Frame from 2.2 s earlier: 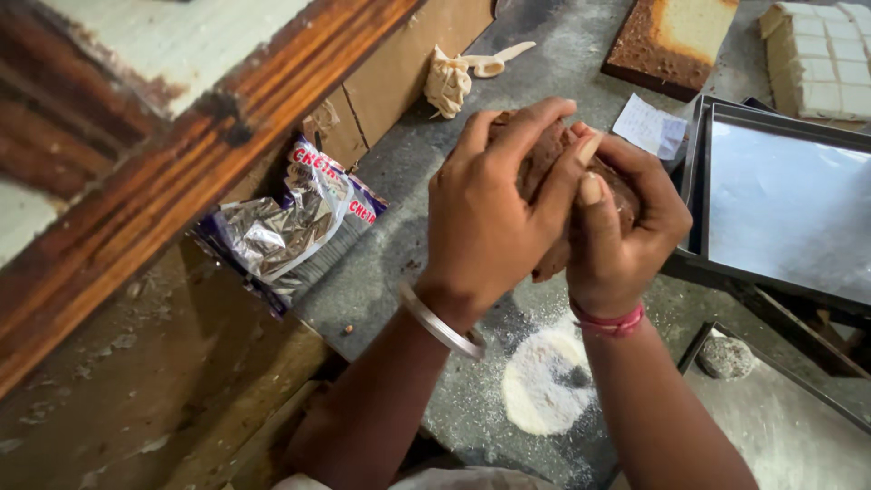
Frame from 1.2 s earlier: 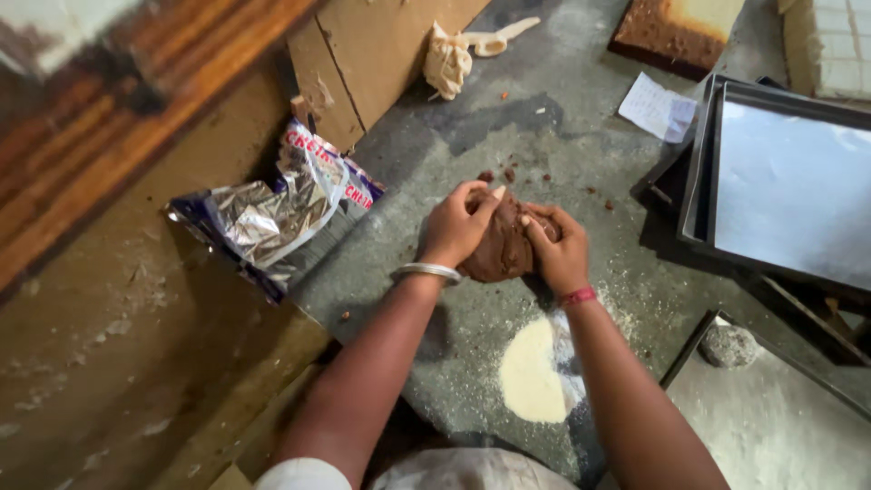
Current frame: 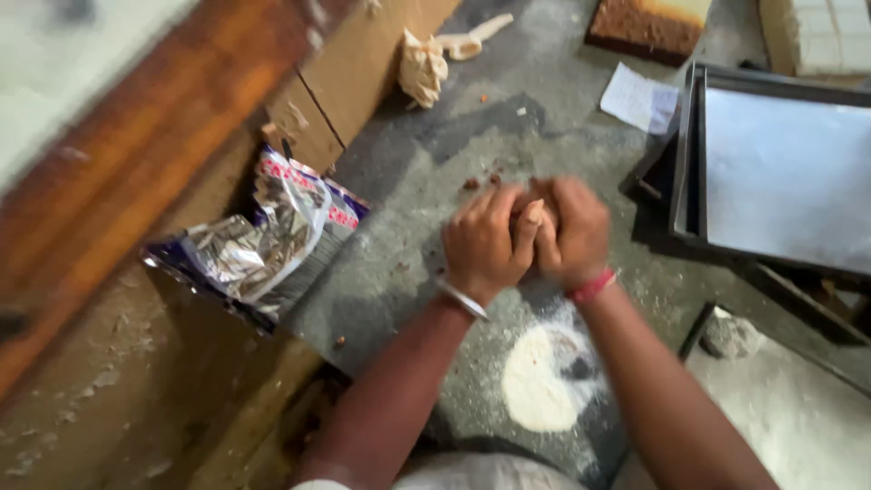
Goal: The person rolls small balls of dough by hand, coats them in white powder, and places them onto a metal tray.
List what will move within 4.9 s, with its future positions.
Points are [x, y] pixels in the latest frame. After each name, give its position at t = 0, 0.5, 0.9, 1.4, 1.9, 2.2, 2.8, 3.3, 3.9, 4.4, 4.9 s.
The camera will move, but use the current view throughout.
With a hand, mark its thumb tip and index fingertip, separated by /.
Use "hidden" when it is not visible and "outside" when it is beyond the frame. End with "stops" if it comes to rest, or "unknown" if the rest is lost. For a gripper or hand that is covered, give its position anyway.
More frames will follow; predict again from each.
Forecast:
large lump of brown dough: [528, 231] [518, 255] [518, 263] [516, 253] [516, 266] [508, 277] [541, 222] [509, 260] [563, 225] [505, 257] [516, 290]
left hand: [531, 203]/[522, 197] [529, 225]/[518, 212] [522, 223]/[515, 217] [517, 218]/[514, 213] [496, 235]/[497, 223] [486, 234]/[492, 235] [442, 229]/[470, 173] [456, 223]/[456, 213] [517, 261]/[512, 166] [496, 270]/[513, 233] [522, 383]/[513, 336]
right hand: [533, 213]/[535, 189] [521, 227]/[535, 213] [523, 229]/[537, 218] [521, 228]/[537, 215] [584, 231]/[563, 210] [533, 236]/[535, 236] [504, 184]/[531, 187] [545, 192]/[544, 185] [655, 252]/[601, 170] [525, 277]/[522, 230] [536, 407]/[534, 365]

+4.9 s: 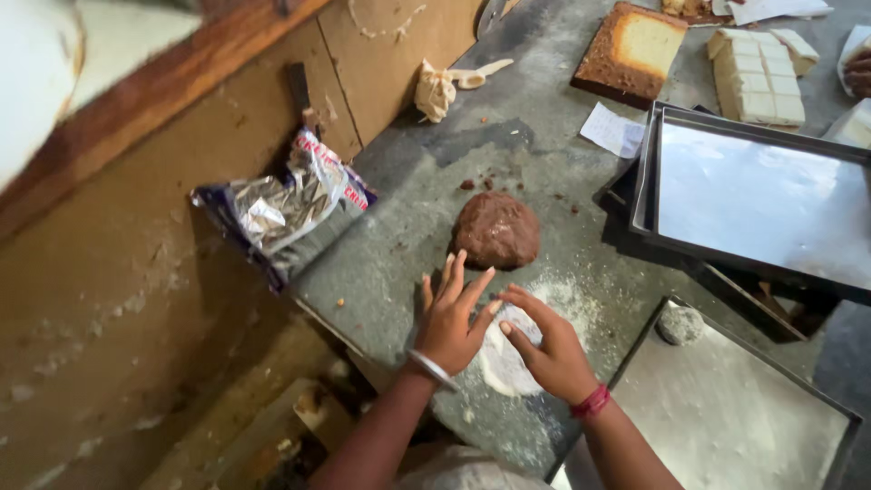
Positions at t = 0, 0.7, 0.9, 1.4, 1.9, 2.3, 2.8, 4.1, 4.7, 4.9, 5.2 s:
large lump of brown dough: [495, 230] [491, 224] [483, 181] [505, 172] [555, 170] [547, 195] [477, 239] [457, 241] [499, 242] [526, 217] [507, 221]
left hand: [495, 307]/[490, 270] [451, 331]/[452, 308] [470, 304]/[472, 282] [494, 272]/[494, 252] [500, 284]/[499, 266] [485, 296]/[486, 280] [451, 300]/[437, 276] [397, 320]/[364, 290] [514, 190]/[511, 167] [553, 204]/[540, 168] [516, 215]/[504, 184]
right hand: [505, 326]/[506, 292] [453, 273]/[464, 216] [447, 190]/[464, 143] [489, 140]/[498, 140] [556, 118]/[577, 135] [529, 169]/[557, 158] [414, 275]/[412, 247] [467, 239]/[468, 211] [476, 265]/[499, 213] [532, 197]/[549, 168] [514, 180]/[512, 196]

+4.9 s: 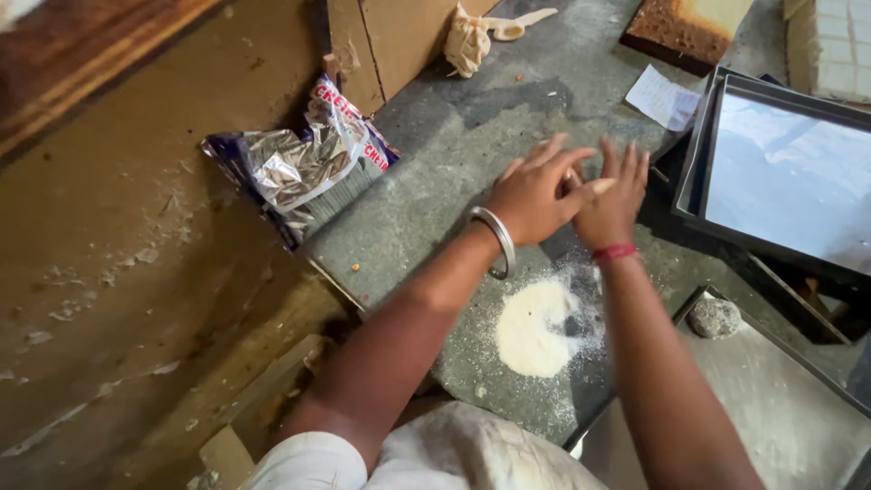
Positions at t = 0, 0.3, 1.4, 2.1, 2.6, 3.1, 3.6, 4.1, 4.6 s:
large lump of brown dough: [561, 197] [539, 200] [539, 210] [539, 210] [547, 211] [538, 199] [535, 196] [533, 201] [530, 230]
left hand: [594, 186]/[583, 144] [550, 195]/[539, 159] [547, 166]/[544, 178] [542, 161]/[538, 175] [548, 167]/[538, 157] [422, 253]/[444, 235] [430, 313]/[448, 294] [447, 329]/[469, 309] [488, 366]/[508, 357]
right hand: [569, 175]/[591, 144] [550, 155]/[545, 173] [561, 176]/[553, 174] [557, 171]/[557, 182] [584, 168]/[571, 171] [483, 212]/[500, 171] [485, 182]/[505, 158] [495, 208]/[517, 158] [560, 405]/[550, 383]

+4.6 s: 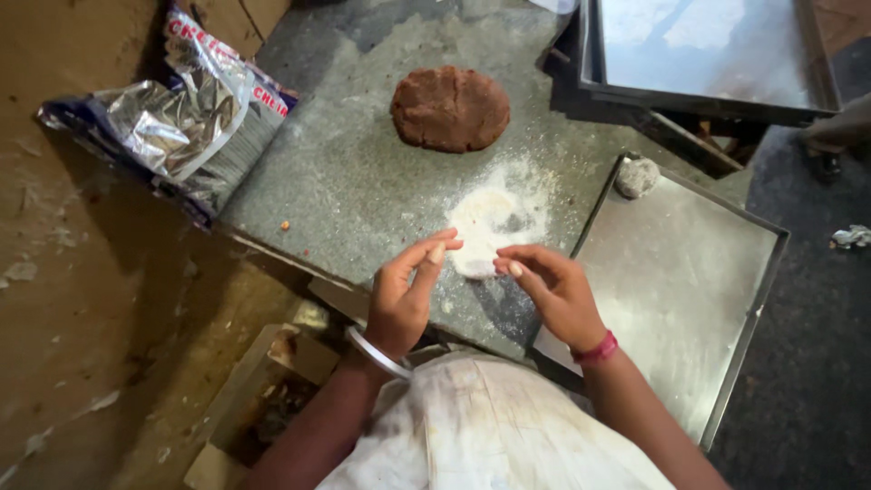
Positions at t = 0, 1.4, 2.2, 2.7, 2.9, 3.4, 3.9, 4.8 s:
left hand: [436, 251]/[454, 243] [457, 273]/[473, 270] [457, 278]/[473, 273] [463, 280]/[479, 276] [464, 281]/[477, 275] [460, 281]/[475, 276] [463, 280]/[477, 276] [415, 278]/[432, 272]
right hand: [513, 275]/[500, 261] [512, 301]/[498, 292] [514, 301]/[497, 293] [516, 303]/[499, 293] [513, 304]/[498, 295] [512, 303]/[497, 295] [512, 302]/[497, 294] [489, 250]/[482, 232]

